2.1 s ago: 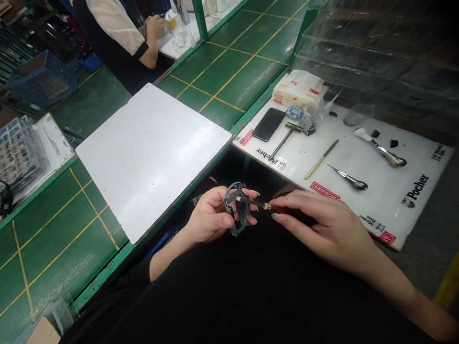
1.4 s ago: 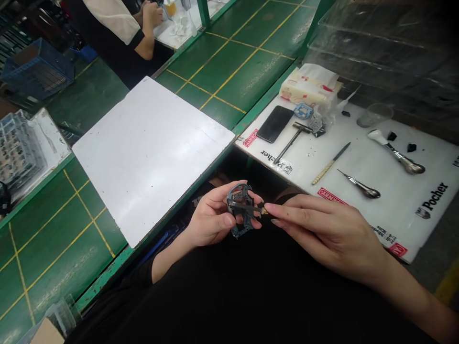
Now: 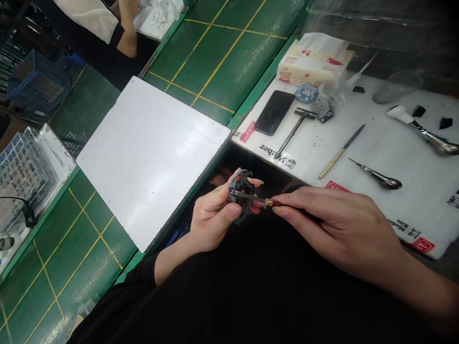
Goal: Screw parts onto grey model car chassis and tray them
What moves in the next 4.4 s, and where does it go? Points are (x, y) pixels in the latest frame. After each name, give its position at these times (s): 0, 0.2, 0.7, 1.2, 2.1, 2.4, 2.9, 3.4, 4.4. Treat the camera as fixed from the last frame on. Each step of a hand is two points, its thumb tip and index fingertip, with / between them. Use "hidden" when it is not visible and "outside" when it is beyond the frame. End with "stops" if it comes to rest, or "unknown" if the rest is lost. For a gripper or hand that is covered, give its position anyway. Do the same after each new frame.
grey model car chassis: (242, 195) (241, 195) (239, 196) (238, 196) (237, 196) (236, 195) (236, 194) (236, 195) (218, 195)
red-handled tool with brass collar: (270, 203) (269, 202) (267, 203) (266, 203) (266, 205) (265, 204) (263, 203) (263, 203) (248, 201)
left hand: (237, 208)/(250, 176) (235, 207)/(246, 173) (236, 208)/(249, 180) (235, 210)/(246, 181) (236, 214)/(242, 177) (236, 215)/(240, 176) (235, 212)/(238, 174) (233, 209)/(241, 173) (228, 211)/(207, 173)
right hand: (279, 207)/(270, 207) (276, 205)/(268, 206) (275, 206)/(266, 207) (275, 207)/(266, 208) (272, 210)/(262, 210) (272, 208)/(263, 209) (272, 206)/(262, 207) (272, 205)/(262, 206) (273, 213)/(247, 205)

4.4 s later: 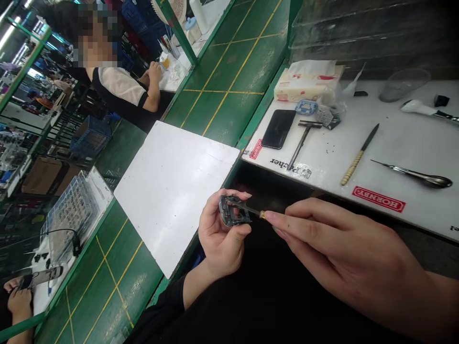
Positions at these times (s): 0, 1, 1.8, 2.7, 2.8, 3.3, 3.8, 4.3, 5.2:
grey model car chassis: (235, 211) (234, 220) (234, 220) (234, 224) (234, 224) (235, 223) (236, 225) (237, 226) (237, 230)
red-handled tool with brass collar: (264, 215) (264, 223) (264, 221) (265, 226) (265, 225) (264, 224) (267, 227) (270, 227) (270, 231)
left hand: (246, 226)/(223, 192) (246, 241)/(217, 199) (251, 241)/(219, 200) (250, 243)/(220, 205) (250, 243)/(220, 205) (251, 244)/(222, 205) (254, 248)/(224, 206) (256, 250)/(226, 206) (255, 252)/(226, 209)
right hand: (291, 225)/(263, 219) (289, 238)/(264, 235) (292, 233)/(269, 226) (286, 232)/(268, 229) (288, 231)/(269, 231) (289, 230)/(277, 245) (290, 232)/(271, 231) (291, 232)/(272, 232) (291, 234)/(274, 239)

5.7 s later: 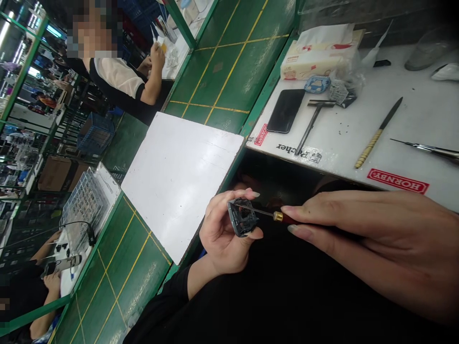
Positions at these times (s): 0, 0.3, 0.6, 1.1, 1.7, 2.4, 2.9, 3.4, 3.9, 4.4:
grey model car chassis: (242, 217) (243, 217) (243, 217) (243, 208) (275, 191) (300, 204) (295, 210) (294, 207) stops
red-handled tool with brass collar: (279, 217) (281, 217) (279, 217) (279, 210) (402, 132) (398, 134) stops
left hand: (261, 238)/(230, 196) (259, 237)/(230, 195) (257, 236)/(230, 194) (255, 225)/(231, 192) (281, 181)/(275, 176) (307, 211)/(294, 174) (300, 213)/(288, 181) (296, 202)/(290, 180) stops
right hand: (296, 225)/(279, 226) (296, 223)/(277, 224) (295, 224)/(271, 220) (294, 219)/(275, 215) (383, 149)/(376, 143) (306, 189)/(312, 200) (298, 195)/(318, 206) (305, 198)/(297, 195) (303, 201)/(306, 205) (320, 181)/(310, 204)

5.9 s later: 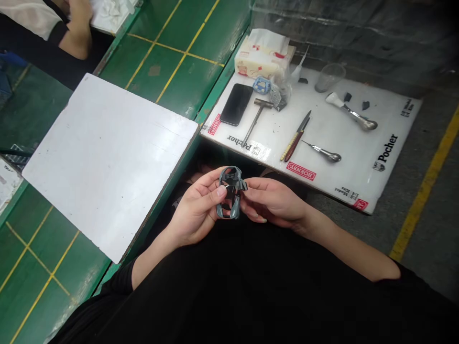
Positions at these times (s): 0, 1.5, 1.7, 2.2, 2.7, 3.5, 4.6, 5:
grey model car chassis: (230, 193) (229, 192) (231, 195) (232, 199) (238, 215) (242, 225) (234, 201) (229, 196)
left hand: (232, 186)/(232, 170) (229, 187)/(229, 166) (231, 189)/(232, 168) (233, 195)/(238, 172) (233, 221)/(241, 185) (233, 220)/(245, 174) (238, 212)/(233, 177) (231, 194)/(230, 172)
right hand: (239, 190)/(241, 200) (240, 179)/(243, 198) (234, 188)/(239, 193) (239, 196)/(241, 195) (240, 229)/(237, 213) (233, 258)/(223, 210) (237, 188)/(254, 202) (234, 203)/(238, 182)

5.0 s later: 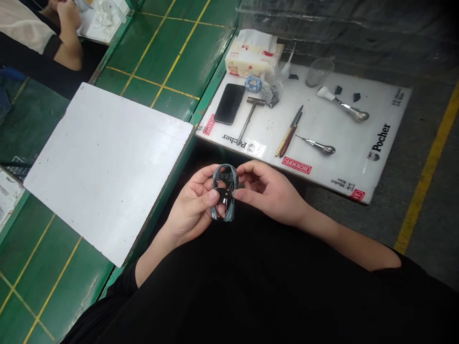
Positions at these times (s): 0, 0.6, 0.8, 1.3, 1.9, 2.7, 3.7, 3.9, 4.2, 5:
grey model car chassis: (224, 193) (231, 199) (234, 191) (231, 189) (240, 189) (239, 188) (238, 196) (238, 197) (231, 194) (235, 199)
left hand: (224, 190)/(224, 169) (234, 199)/(233, 175) (239, 208)/(236, 182) (234, 201)/(224, 189) (233, 188)/(236, 180) (239, 199)/(238, 179) (247, 205)/(238, 181) (244, 205)/(237, 182) (234, 193)/(233, 178) (238, 205)/(234, 180)
right hand: (228, 199)/(233, 179) (236, 185)/(239, 188) (235, 186)/(241, 189) (240, 195)/(241, 195) (241, 168)/(246, 179) (239, 168)/(248, 178) (231, 177)/(240, 187) (229, 177)/(239, 188) (231, 185)/(235, 182) (240, 183)/(238, 177)

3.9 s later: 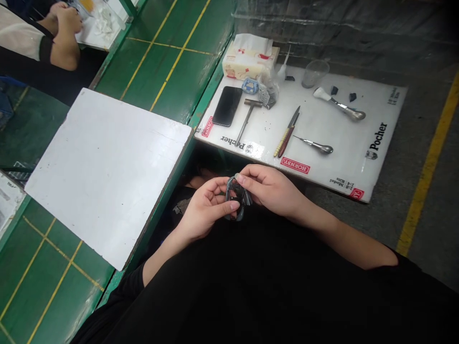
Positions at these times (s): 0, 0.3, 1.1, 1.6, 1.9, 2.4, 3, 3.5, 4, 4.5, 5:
grey model car chassis: (236, 198) (230, 195) (233, 199) (231, 200) (232, 201) (235, 205) (222, 223) (217, 245) (214, 237) (229, 200) (246, 202)
left hand: (242, 205)/(235, 183) (232, 194)/(231, 179) (236, 206)/(232, 181) (234, 202)/(232, 181) (238, 212)/(232, 185) (240, 217)/(234, 188) (223, 221)/(227, 200) (221, 256)/(221, 219) (208, 238)/(220, 217) (225, 197)/(237, 183) (241, 220)/(248, 164)
right hand: (227, 178)/(237, 189) (229, 186)/(233, 183) (237, 184)/(236, 178) (234, 189)/(233, 176) (234, 194)/(235, 181) (239, 195)/(235, 188) (227, 216)/(230, 197) (220, 238)/(224, 217) (224, 221)/(224, 211) (230, 202)/(239, 206) (246, 205)/(247, 214)

